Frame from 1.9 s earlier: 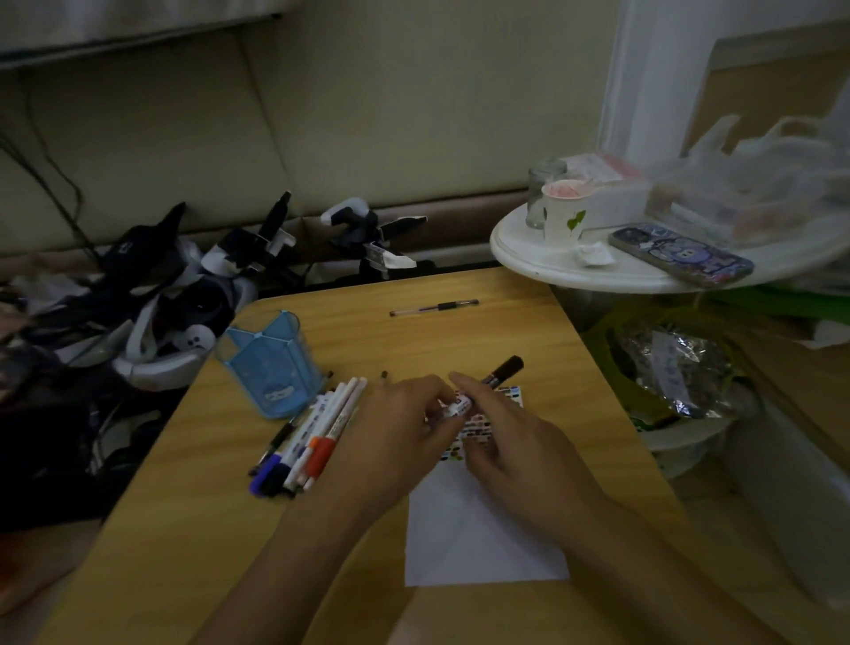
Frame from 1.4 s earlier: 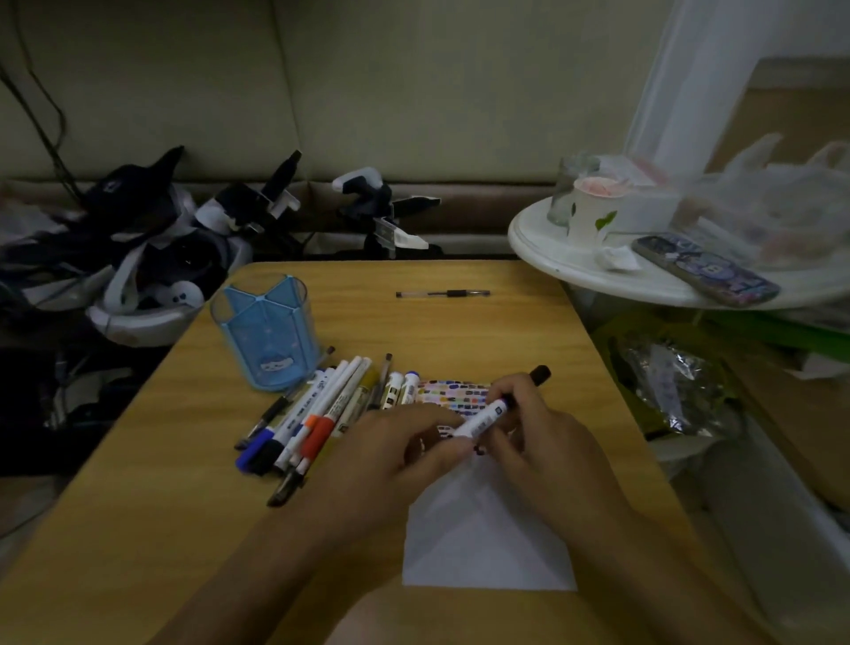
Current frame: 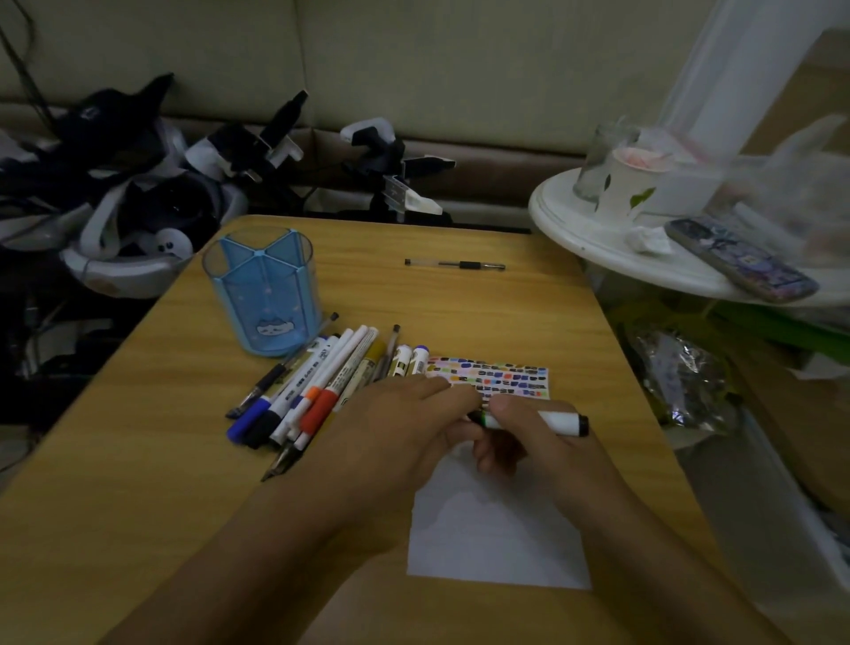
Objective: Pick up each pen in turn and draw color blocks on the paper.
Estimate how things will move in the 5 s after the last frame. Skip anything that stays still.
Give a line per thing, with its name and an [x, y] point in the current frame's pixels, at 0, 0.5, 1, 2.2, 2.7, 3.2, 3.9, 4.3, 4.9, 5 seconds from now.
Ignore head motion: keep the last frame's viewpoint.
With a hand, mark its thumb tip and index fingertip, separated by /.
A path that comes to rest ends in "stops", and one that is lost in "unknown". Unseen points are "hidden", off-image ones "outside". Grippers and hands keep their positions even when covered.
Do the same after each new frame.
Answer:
white marker with black cap: [518, 422] [528, 428] [592, 396] [618, 411] [609, 414] [610, 414] [615, 412] [611, 414] [636, 402] [637, 401]
left hand: [480, 419]/[474, 420] [498, 425]/[504, 413] [473, 447]/[472, 371] [465, 472]/[456, 398] [464, 475]/[455, 403] [465, 474]/[454, 400] [465, 475]/[454, 400] [465, 472]/[455, 399] [468, 475]/[453, 399] [467, 464]/[456, 392]
right hand: [484, 390]/[474, 448] [501, 400]/[492, 458] [594, 360]/[535, 376] [566, 418]/[566, 421] [555, 420]/[558, 426] [555, 422]/[560, 425] [558, 421]/[563, 425] [556, 423]/[560, 427] [577, 404]/[578, 407] [577, 397]/[577, 394]

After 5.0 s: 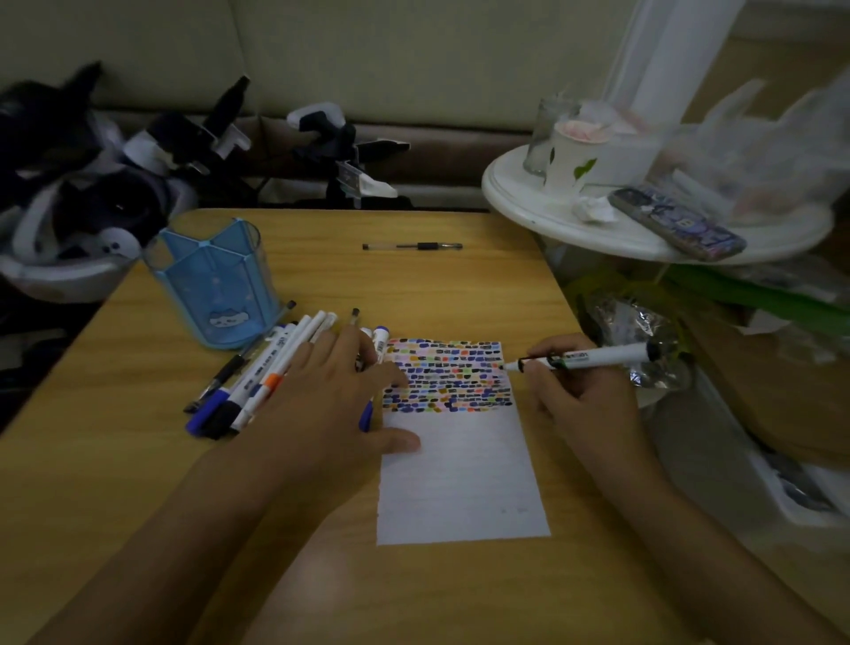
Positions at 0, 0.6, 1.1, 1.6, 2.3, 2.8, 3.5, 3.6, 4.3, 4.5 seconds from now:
white marker with black cap: [582, 359] [469, 345] [446, 350] [420, 357] [387, 359] [374, 376] outside outside outside hidden
left hand: [425, 432]/[416, 367] [345, 389]/[346, 344] [342, 388]/[351, 358] [344, 376]/[382, 350] [346, 373]/[340, 385] [341, 387]/[356, 376] outside outside outside outside
right hand: [528, 361]/[527, 358] [451, 337]/[437, 339] [429, 344]/[426, 348] [404, 354]/[405, 355] [394, 354]/[395, 355] [392, 363]/[391, 378] [237, 401]/[220, 431] [185, 425]/[163, 457] outside [143, 480]/[125, 523]

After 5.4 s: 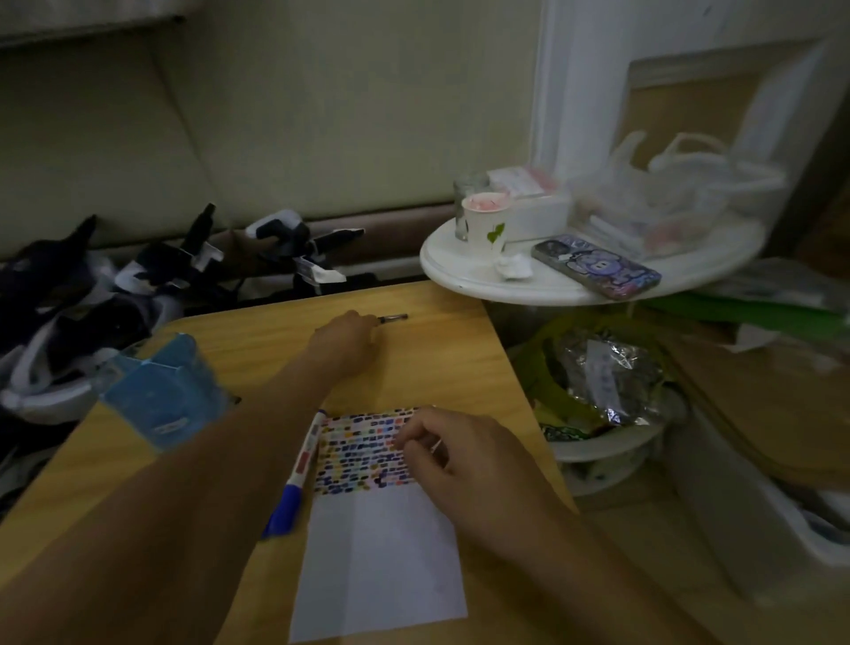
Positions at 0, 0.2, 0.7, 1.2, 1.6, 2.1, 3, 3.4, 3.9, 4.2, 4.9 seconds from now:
clear gel pen with black grip: [382, 319] [384, 319] [384, 336] [388, 349] [380, 451] [437, 455] [520, 432] stops
left hand: [370, 336]/[376, 319] [373, 335]/[375, 321] [373, 334]/[376, 323] [372, 347]/[364, 321] [324, 466]/[324, 443] [360, 468]/[361, 477] [365, 529]/[358, 437] [367, 529]/[361, 439] stops
right hand: [407, 438]/[392, 440] [408, 442]/[395, 448] [407, 440]/[395, 446] [377, 431]/[388, 400] [363, 485]/[356, 461] [373, 440]/[375, 469] [443, 461]/[433, 460] [437, 466]/[427, 467] stops

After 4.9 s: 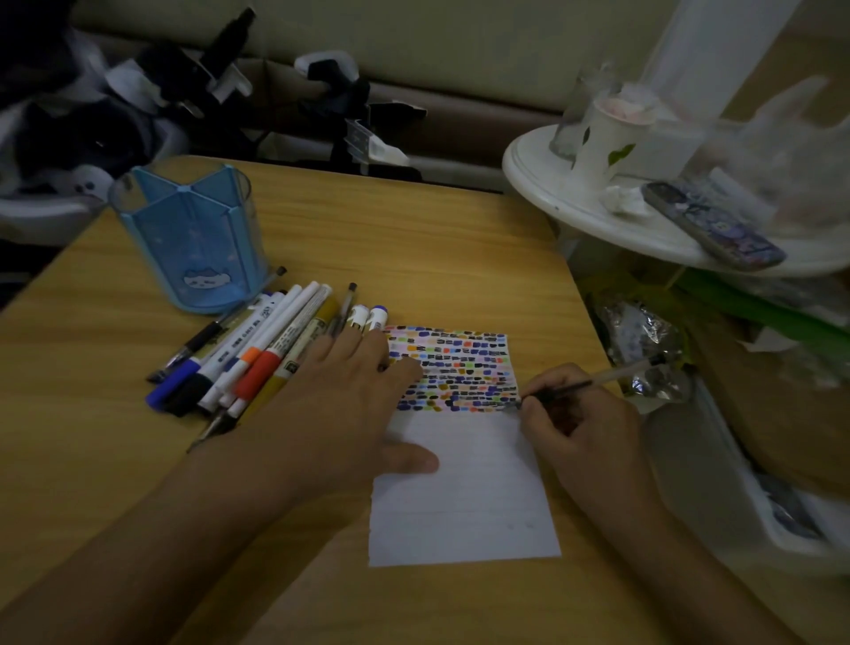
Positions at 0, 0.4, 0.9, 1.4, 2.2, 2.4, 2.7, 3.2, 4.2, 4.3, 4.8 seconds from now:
clear gel pen with black grip: [590, 382] [583, 384] [586, 383] [588, 382] [559, 393] [512, 383] [489, 404] [479, 398] [436, 403] [441, 395] [438, 374]
left hand: [449, 451]/[433, 357] [451, 450]/[437, 356] [451, 451]/[435, 356] [449, 452]/[434, 357] [361, 376]/[395, 358] [320, 403]/[383, 371] [318, 452]/[328, 429] [348, 433]/[372, 402] [365, 438]/[395, 385] [365, 424]/[391, 356] [356, 406]/[366, 378]
right hand: [522, 400]/[518, 401] [519, 400]/[517, 403] [521, 399]/[519, 400] [522, 397]/[522, 399] [504, 386]/[500, 385] [458, 392]/[458, 386] [451, 394]/[443, 404] [435, 389]/[432, 401] [412, 400]/[401, 412] [420, 385]/[405, 396] [414, 369]/[402, 369]

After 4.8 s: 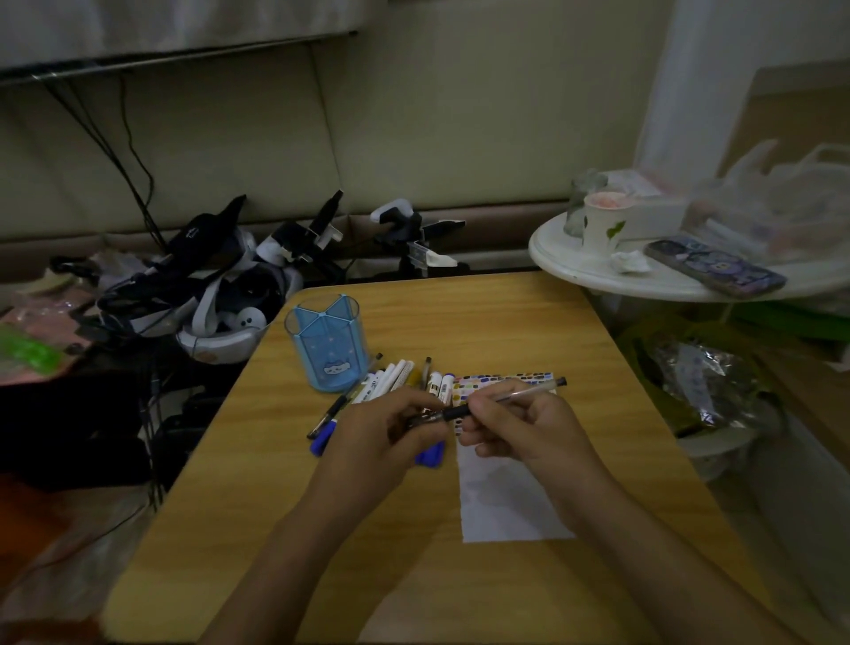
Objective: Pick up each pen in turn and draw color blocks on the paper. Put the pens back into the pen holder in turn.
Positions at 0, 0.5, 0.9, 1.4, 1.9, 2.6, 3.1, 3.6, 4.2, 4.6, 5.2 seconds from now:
clear gel pen with black grip: [489, 402] [485, 412] [497, 388] [503, 399] [503, 405] [566, 365] [598, 301] [544, 354] [532, 360] stops
blue translucent pen holder: [328, 343] [328, 343] [328, 343] [331, 341] [323, 329] [451, 323] [530, 371] [521, 372] stops
white marker with blue cap: [440, 416] [440, 416] [440, 416] [440, 416] [440, 416] [440, 416] [440, 416] [440, 416] [440, 416] [449, 405] [508, 389]
left hand: [441, 429]/[445, 410] [426, 426]/[436, 425] [391, 372]/[383, 330] [334, 365]/[319, 347] [322, 352]/[307, 344] [439, 349]/[424, 334] [516, 401]/[505, 385] [494, 396]/[495, 351] [419, 474]/[450, 438] [426, 461]/[455, 419] [443, 394]/[462, 358]
right hand: [472, 399]/[466, 401] [468, 410]/[461, 412] [477, 389]/[462, 381] [474, 417]/[467, 377] [511, 411]/[476, 373] [556, 363]/[568, 331] [582, 311]/[651, 224] [531, 348]/[542, 300] [545, 378]/[547, 322] [525, 405]/[513, 381] [487, 400]/[482, 391]

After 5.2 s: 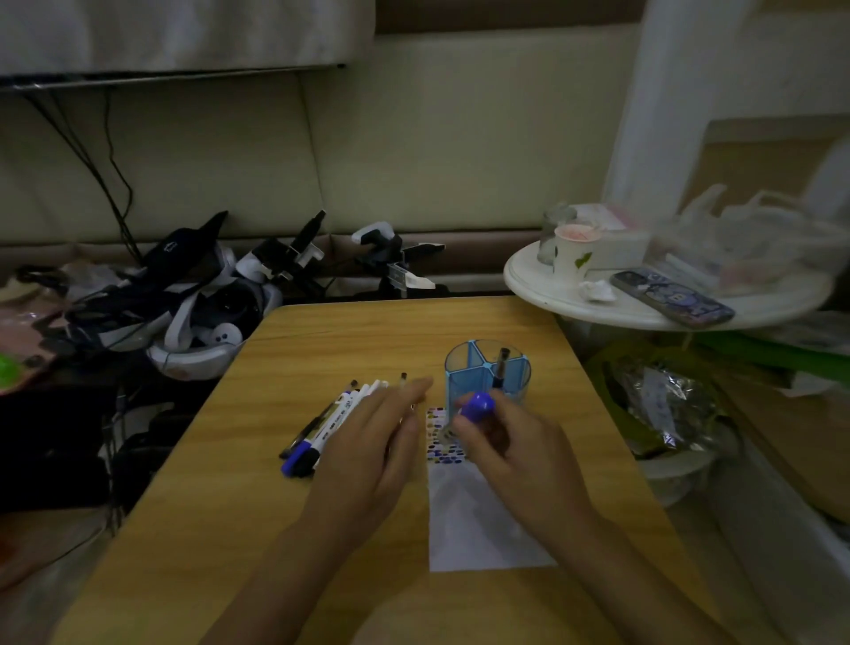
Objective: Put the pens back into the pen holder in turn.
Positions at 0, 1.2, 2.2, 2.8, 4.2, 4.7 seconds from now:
white marker with blue cap: [471, 412] [512, 356] [478, 390] [486, 383] stops
white marker with blue cap: [401, 431] [401, 431] [401, 431] [412, 410] [546, 340] [508, 357]
left hand: [414, 416]/[433, 380] [424, 406]/[450, 377] [398, 454]/[433, 439] [420, 423]/[431, 401] [451, 417]/[461, 375] [442, 412]/[453, 373]
right hand: [455, 422]/[452, 413] [519, 347]/[543, 304] [487, 379]/[481, 350] [490, 393]/[488, 369] [580, 325]/[589, 291] [523, 344]/[534, 311]

